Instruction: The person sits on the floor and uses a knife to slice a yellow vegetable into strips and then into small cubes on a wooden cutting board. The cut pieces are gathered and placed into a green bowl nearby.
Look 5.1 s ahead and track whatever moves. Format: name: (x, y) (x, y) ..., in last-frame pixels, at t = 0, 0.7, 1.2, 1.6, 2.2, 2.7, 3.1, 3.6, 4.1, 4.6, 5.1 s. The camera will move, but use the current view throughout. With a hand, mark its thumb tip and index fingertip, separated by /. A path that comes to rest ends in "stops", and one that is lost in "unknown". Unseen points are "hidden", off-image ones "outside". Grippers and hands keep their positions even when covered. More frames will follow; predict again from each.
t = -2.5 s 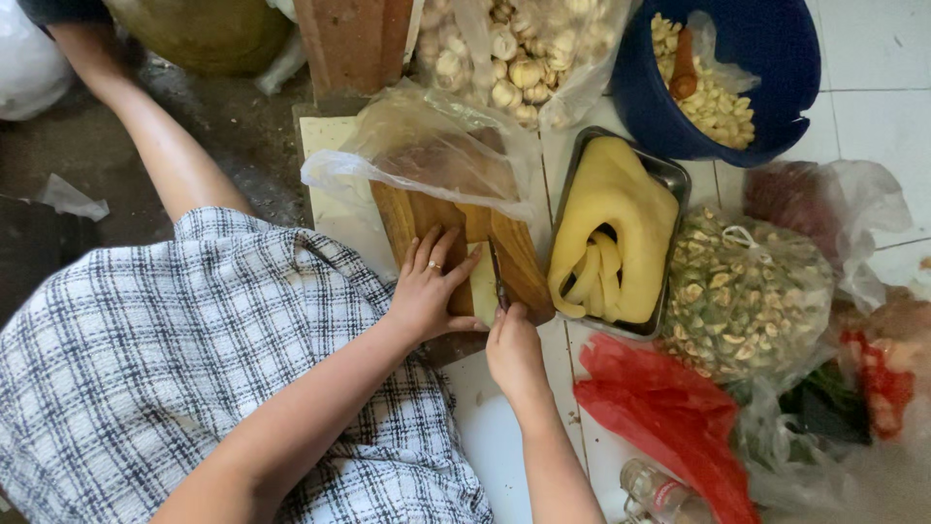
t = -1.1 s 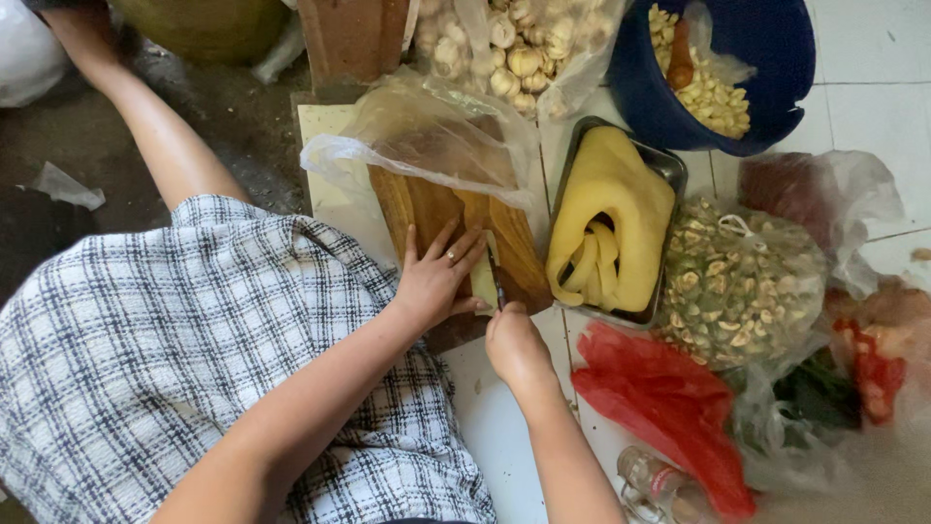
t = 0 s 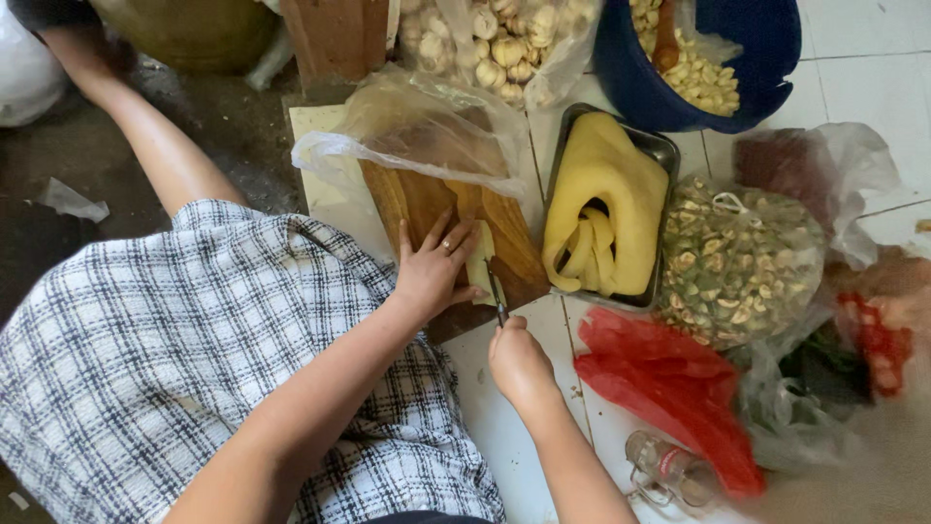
small dark-handled knife: (498, 294) (495, 317) (508, 294) (521, 304) (570, 292) (540, 295) (540, 297) (534, 297) (529, 294) (530, 294) (530, 277)
flat yellow vegetable strip: (479, 271) (480, 273) (481, 276) (485, 269) (486, 227) stops
thin yellow vegetable sliver: hidden (494, 267) (494, 267) (496, 259) (541, 226) (518, 278) (526, 254) (528, 265) (528, 261) (530, 261) (522, 258)
left hand: (479, 299)/(476, 227) (472, 297)/(473, 221) (482, 310)/(492, 250) (488, 275)/(476, 225) (540, 245)/(531, 240) (517, 257)/(509, 247) (515, 264)/(507, 256) (512, 262)/(514, 260) (513, 267)/(516, 260) (516, 264)/(520, 258) (499, 289)/(514, 246)
right hand: (498, 329)/(514, 337) (494, 354)/(511, 359) (510, 325)/(519, 330) (518, 332)/(523, 339) (559, 326)/(561, 331) (542, 328)/(543, 336) (539, 332)/(540, 337) (533, 325)/(535, 326) (526, 319)/(529, 323) (526, 324)/(532, 331) (528, 312)/(532, 319)

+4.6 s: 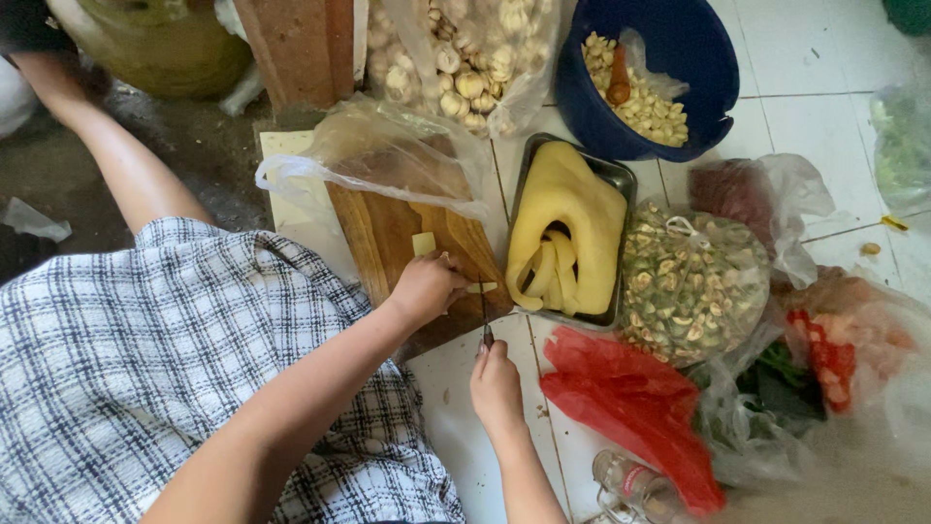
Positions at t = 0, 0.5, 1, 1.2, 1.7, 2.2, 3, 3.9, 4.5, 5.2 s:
small dark-handled knife: (486, 319) (485, 303) (469, 318) (468, 315) (482, 326) (475, 341) (476, 329) (469, 340) (510, 305) (540, 303)
thin yellow vegetable sliver: (480, 287) (471, 284) (451, 288) (447, 288) (464, 299) (469, 296) (467, 299) (469, 299) (469, 295) hidden
left hand: (469, 290)/(473, 284) (453, 313)/(466, 274) (431, 303)/(440, 278) (431, 304)/(441, 278) (454, 323)/(458, 305) (455, 322)/(457, 312) (454, 329)/(452, 304) (453, 329)/(452, 305) (457, 342)/(475, 288) (446, 232)/(475, 206)
right hand: (482, 347)/(488, 353) (483, 335)/(488, 342) (467, 349)/(474, 356) (466, 344)/(475, 351) (479, 356)/(486, 365) (473, 374)/(481, 382) (476, 362)/(482, 371) (468, 371)/(482, 379) (507, 337)/(505, 345) (536, 338)/(531, 345)

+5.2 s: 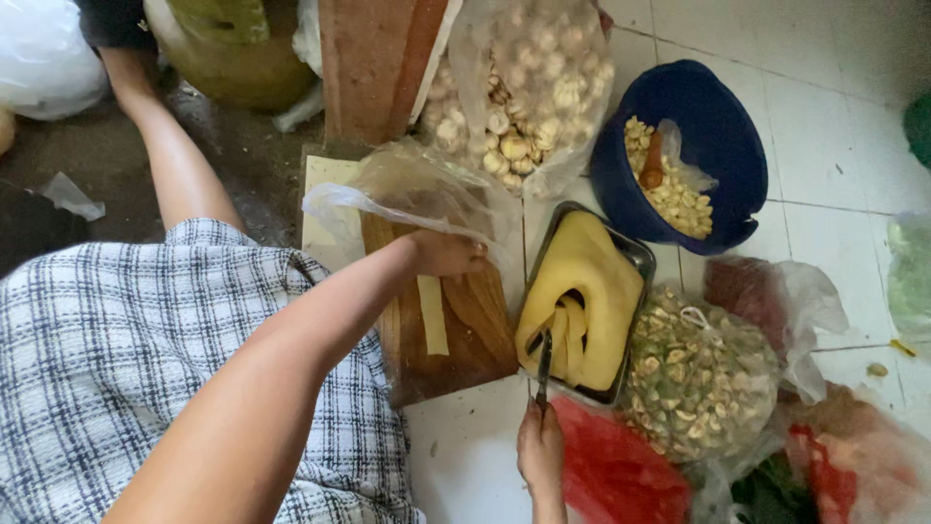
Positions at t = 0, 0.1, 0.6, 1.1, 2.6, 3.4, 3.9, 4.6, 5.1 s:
small dark-handled knife: (544, 370) (543, 366) (517, 359) (487, 370) (464, 336) (463, 340) (459, 355) (462, 348) (455, 337)
flat yellow vegetable strip: (432, 314) (432, 314) (435, 325) (453, 347) (452, 336) (456, 331) (456, 328) stops
left hand: (468, 287)/(500, 267) (462, 232)/(487, 221) (422, 312)/(469, 295) (424, 353)/(445, 332) (440, 349)/(455, 337) (441, 346)/(454, 332) (443, 344)/(450, 330) (430, 343)/(449, 321) (423, 345)/(442, 324)
right hand: (535, 404)/(529, 410) (535, 402)/(528, 405) (507, 393)/(502, 408) (478, 403)/(483, 406) (457, 356)/(471, 366) (456, 366)/(474, 363) (450, 390)/(465, 394) (455, 382)/(468, 384) (449, 372)/(471, 363)

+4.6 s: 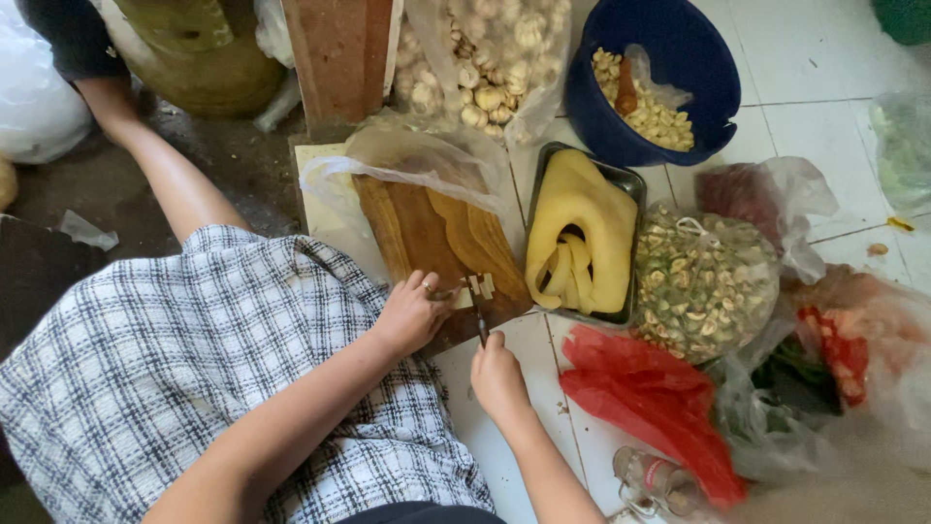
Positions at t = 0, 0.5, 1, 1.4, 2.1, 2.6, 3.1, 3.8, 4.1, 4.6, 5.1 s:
small dark-handled knife: (479, 314) (471, 306) (469, 320) (471, 307) (466, 308) (471, 313) (469, 323) (469, 328) (469, 330) (466, 316) (464, 329)
left hand: (449, 314)/(462, 291) (443, 316)/(457, 295) (441, 315)/(457, 286) (446, 314)/(456, 286) (444, 316)/(456, 290) (444, 319)/(453, 302) (449, 321)/(454, 303) (438, 319)/(453, 294) (445, 322)/(452, 294) (439, 323)/(447, 310) (432, 321)/(448, 302)
right hand: (479, 345)/(491, 345) (472, 339)/(490, 326) (471, 355)/(486, 353) (472, 337)/(484, 331) (470, 341)/(485, 334) (474, 346)/(495, 333) (471, 356)/(486, 350) (472, 362)/(485, 359) (472, 366)/(487, 359) (474, 357)/(492, 336) (468, 365)/(481, 359)

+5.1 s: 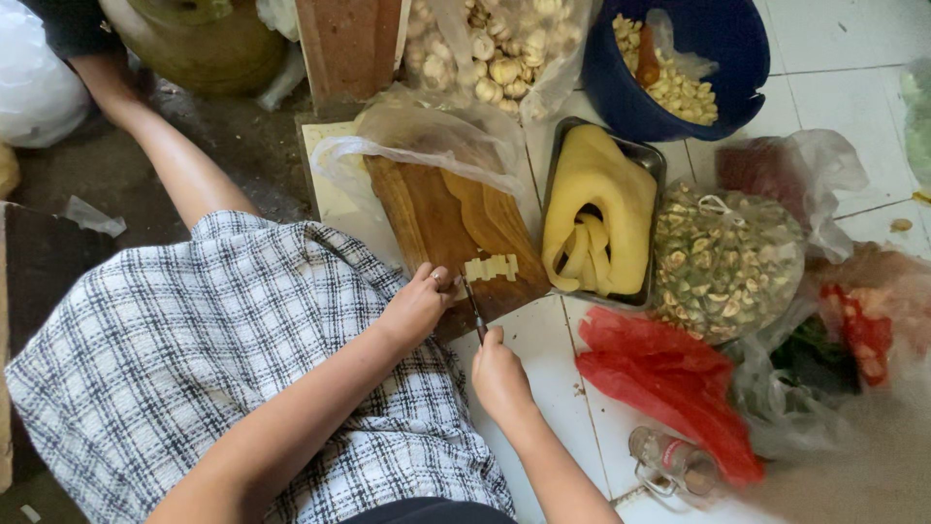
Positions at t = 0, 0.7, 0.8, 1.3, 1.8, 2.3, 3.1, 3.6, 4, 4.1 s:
small dark-handled knife: (476, 311) (474, 310) (473, 311) (466, 292) (470, 314) (471, 315) (460, 303) (457, 293) (506, 276) (523, 278)
left hand: (444, 304)/(459, 286) (443, 309)/(451, 294) (444, 309)/(452, 292) (430, 317)/(450, 289) (421, 319)/(449, 289) (422, 322)/(440, 283) (421, 322)/(438, 278) (424, 316)/(437, 282) (466, 308)/(478, 254) (477, 305)/(494, 250)
right hand: (480, 348)/(493, 342) (478, 344)/(492, 337) (478, 346)/(492, 338) (476, 331)/(490, 315) (478, 349)/(492, 339) (488, 352)/(497, 336) (469, 340)/(481, 334) (471, 336)/(485, 311) (505, 317)/(507, 316) (517, 313)/(521, 306)

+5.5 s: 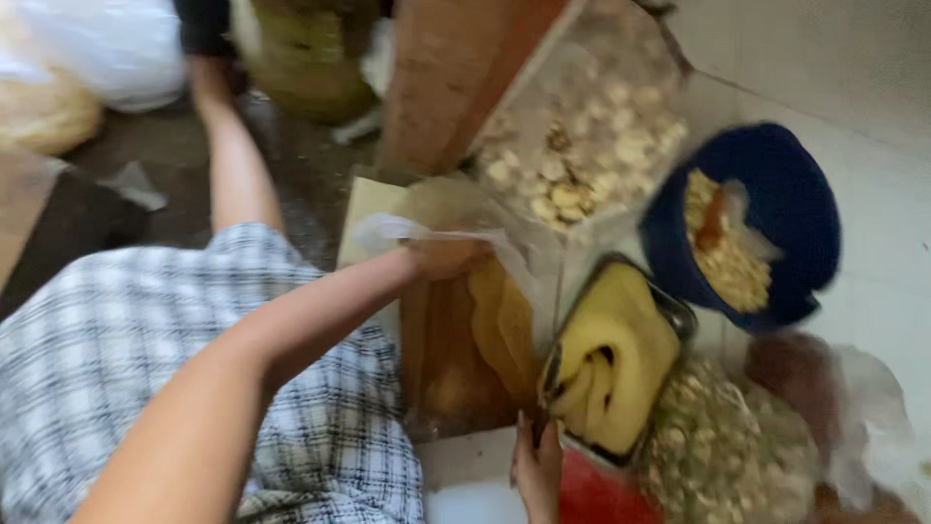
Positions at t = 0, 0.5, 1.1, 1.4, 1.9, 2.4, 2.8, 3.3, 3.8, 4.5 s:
small dark-handled knife: (543, 396) (615, 377) (624, 368) (635, 424) (593, 376) (633, 379) (566, 389) (515, 422) (507, 417) (541, 427)
wide yellow vegetable slice: hidden (586, 372) (576, 379) (584, 401) (529, 366) (506, 336) (472, 375) (459, 384) (459, 383) (468, 385)
curved yellow vegetable slice: hidden hidden hidden (583, 421) (516, 406) (588, 384) (578, 388) stops
left hand: (493, 263)/(495, 254) (488, 360)/(504, 348) (433, 368)/(446, 358) (424, 368)/(434, 359) (508, 407)/(523, 350) (500, 337)/(515, 314) (459, 399)/(486, 349) (446, 390)/(483, 349) (440, 375)/(480, 349) (451, 390)/(492, 371)
right hand: (525, 415)/(525, 425) (573, 389)/(600, 396) (572, 379)/(612, 384) (592, 407)/(608, 394) (531, 393)/(553, 384) (594, 384)/(611, 387) (535, 416)/(550, 425) (518, 439)/(534, 436) (512, 436)/(530, 437) (535, 458)/(541, 464)

